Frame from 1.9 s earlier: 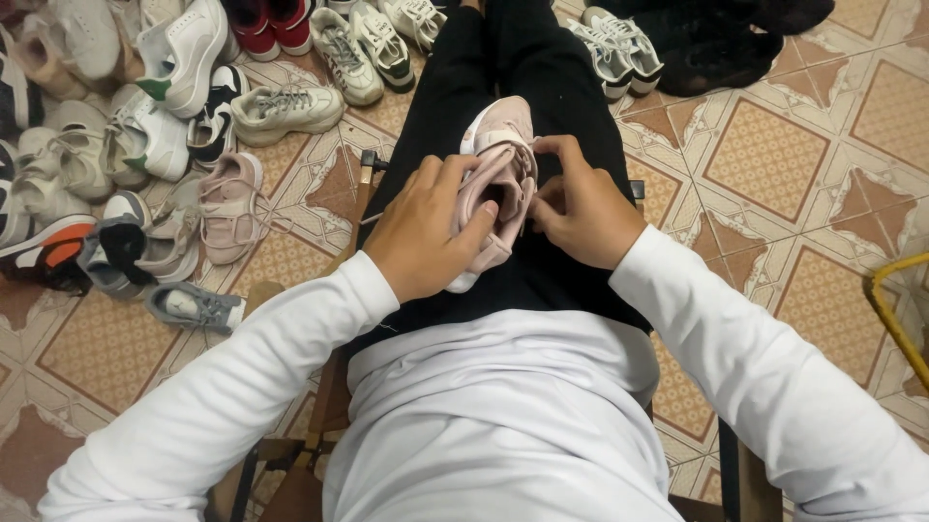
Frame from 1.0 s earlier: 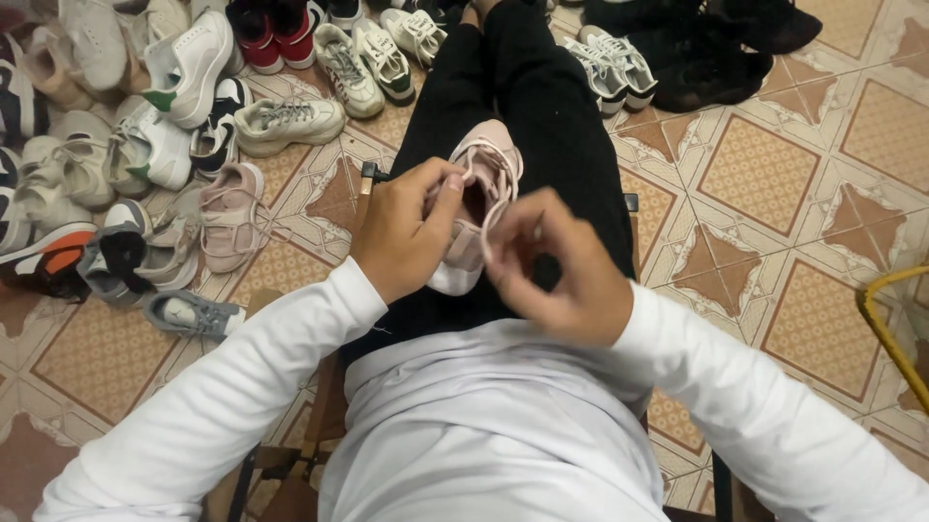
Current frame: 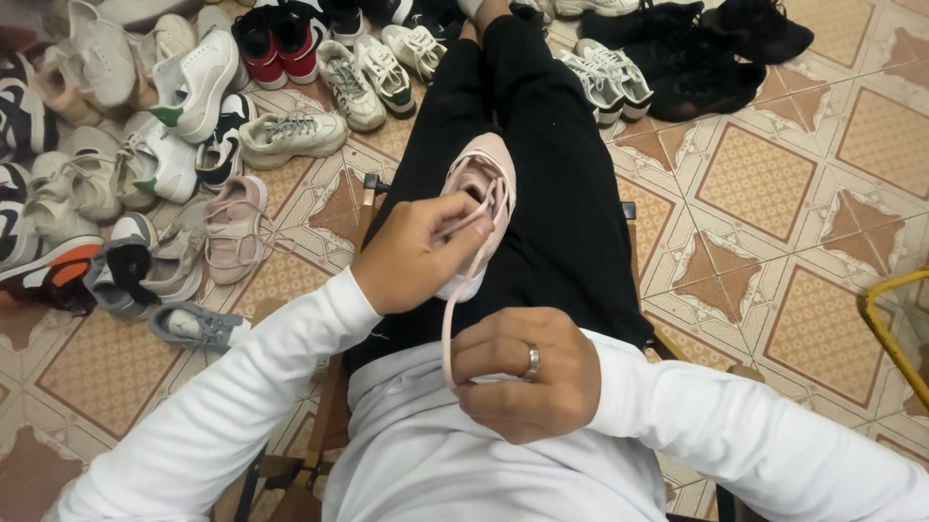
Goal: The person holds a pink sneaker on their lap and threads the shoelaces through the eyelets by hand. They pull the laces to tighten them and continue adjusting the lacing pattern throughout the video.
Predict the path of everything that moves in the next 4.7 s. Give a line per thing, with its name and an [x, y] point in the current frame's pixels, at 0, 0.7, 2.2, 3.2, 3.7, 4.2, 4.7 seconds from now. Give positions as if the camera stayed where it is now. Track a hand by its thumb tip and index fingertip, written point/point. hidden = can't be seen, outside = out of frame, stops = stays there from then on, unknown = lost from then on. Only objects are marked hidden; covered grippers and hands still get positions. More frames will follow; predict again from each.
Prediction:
pink shoelace: [454, 293] [493, 265] [471, 228] [466, 246] [467, 245] [475, 244] [480, 248]
left hand: [476, 232]/[483, 229] [491, 261]/[496, 244] [453, 193]/[462, 223] stops
right hand: [458, 392]/[465, 401] [451, 360]/[456, 355] [474, 260]/[476, 264] [464, 303]/[470, 302] [465, 295]/[468, 301] [468, 304]/[460, 305] [479, 304]/[460, 298]

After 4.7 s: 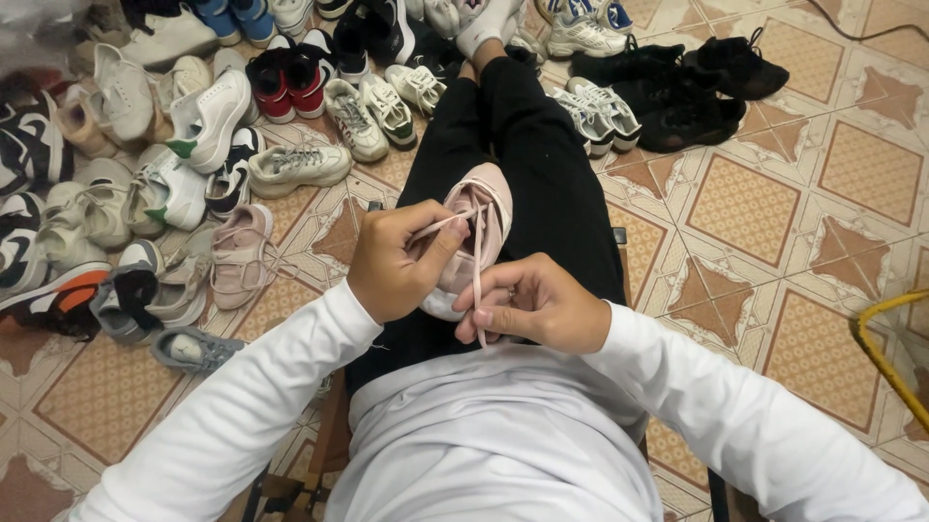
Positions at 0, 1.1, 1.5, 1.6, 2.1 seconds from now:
pink shoelace: [478, 264] [473, 290] [471, 296] [471, 296] [479, 285]
right hand: [477, 318]/[459, 312] [470, 388]/[462, 396] [465, 407]/[466, 418] [465, 407]/[466, 417] [481, 305]/[491, 327]

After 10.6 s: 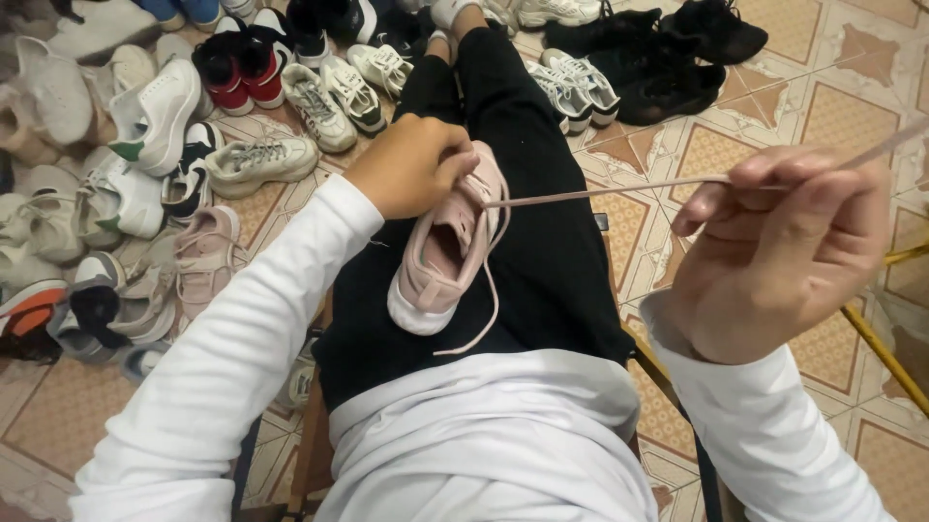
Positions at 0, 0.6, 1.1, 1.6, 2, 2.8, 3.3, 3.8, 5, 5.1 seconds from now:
pink sneaker: [451, 239] [496, 185] [471, 204] [475, 199] [486, 215] [473, 187] [454, 193] [499, 246] [515, 259] [504, 258]
pink shoelace: [595, 193] [671, 175] [673, 180] [631, 191] [553, 221] [458, 294] [462, 348] [445, 434] [449, 444] [450, 447]
left hand: [464, 163]/[462, 166] [461, 148]/[468, 151] [479, 253]/[480, 262] [507, 463]/[497, 459] [470, 174]/[461, 159] [460, 176]/[450, 143] [479, 212]/[456, 155] [480, 302]/[498, 237] [503, 325]/[501, 262] [502, 316]/[498, 263]
right hand: [839, 183]/[795, 179] outside outside [903, 292]/[884, 259] [606, 329]/[607, 326] [430, 482]/[427, 481] [482, 514]/[465, 469] [562, 268]/[547, 245] [540, 308]/[537, 267] [541, 296]/[537, 269]

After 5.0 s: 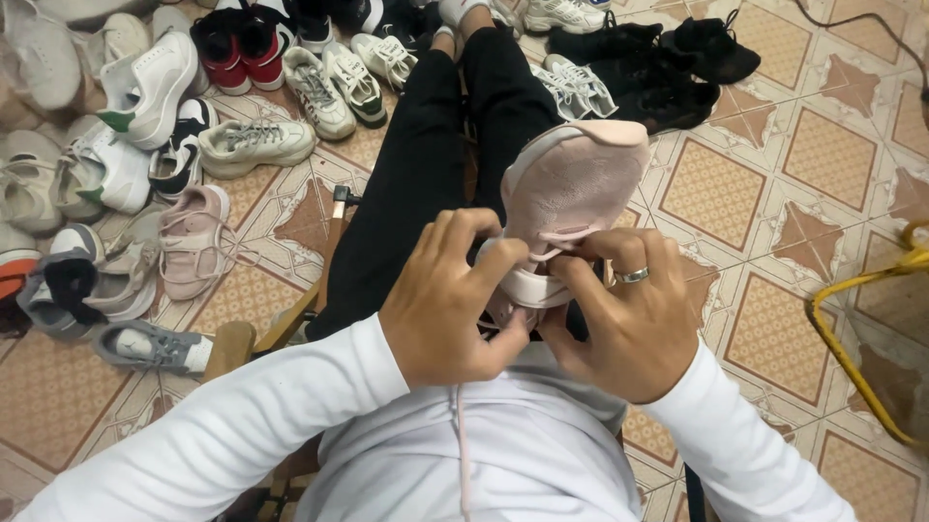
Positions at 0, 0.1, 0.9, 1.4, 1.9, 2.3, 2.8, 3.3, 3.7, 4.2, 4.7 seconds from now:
pink sneaker: [556, 239] [546, 236] [498, 251] [488, 298] [487, 310] [478, 308] [467, 305] [477, 313] [484, 311] [489, 315] [506, 317]
pink shoelace: [462, 428] [463, 429] [460, 364] [427, 372] [426, 380] [429, 359] [429, 351] [453, 367] [464, 362] [478, 357] [509, 346]
left hand: [520, 314]/[525, 251] [519, 305]/[522, 251] [515, 247]/[526, 199] [501, 260]/[504, 196] [513, 286]/[498, 188] [498, 286]/[482, 197] [483, 285]/[465, 192] [482, 301]/[467, 193] [480, 305]/[480, 197] [479, 308]/[490, 209] [473, 320]/[491, 228]
right hand: [554, 302]/[556, 260] [557, 290]/[557, 262] [535, 250]/[521, 214] [523, 248]/[516, 222] [512, 258]/[528, 244] [519, 296]/[518, 285] [525, 311]/[506, 272] [535, 320]/[505, 289] [550, 329]/[520, 308] [552, 342]/[532, 334] [571, 318]/[579, 326]

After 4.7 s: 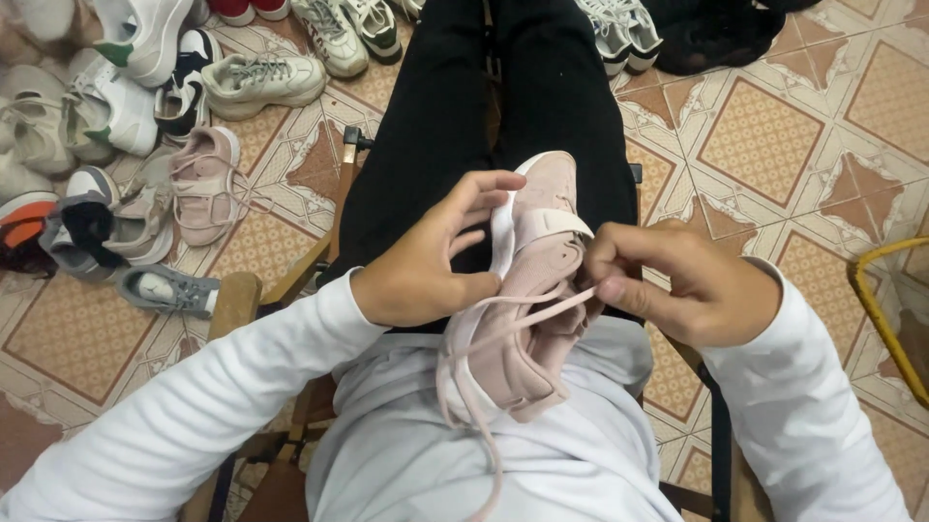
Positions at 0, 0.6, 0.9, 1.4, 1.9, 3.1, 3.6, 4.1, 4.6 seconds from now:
pink sneaker: [528, 284] [533, 280] [523, 273] [507, 267] [492, 274] [494, 279] [548, 321] [463, 283] [399, 291]
pink shoelace: [530, 318] [566, 277] [558, 260] [501, 266] [502, 260] [493, 276] [585, 277] [529, 255] [513, 229]
left hand: [491, 286]/[516, 182] [537, 301]/[532, 191] [521, 305]/[534, 206] [511, 276]/[525, 213] [515, 251]/[524, 214] [498, 218]/[522, 223] [525, 294]/[564, 298] [414, 290]/[473, 314] [281, 158]/[391, 232]
right hand: [603, 290]/[611, 299] [638, 226]/[624, 239] [615, 211]/[602, 227] [557, 252]/[559, 236] [533, 262]/[519, 230] [536, 286]/[524, 271] [667, 273]/[652, 269] [572, 176]/[562, 167] [597, 117]/[585, 119]

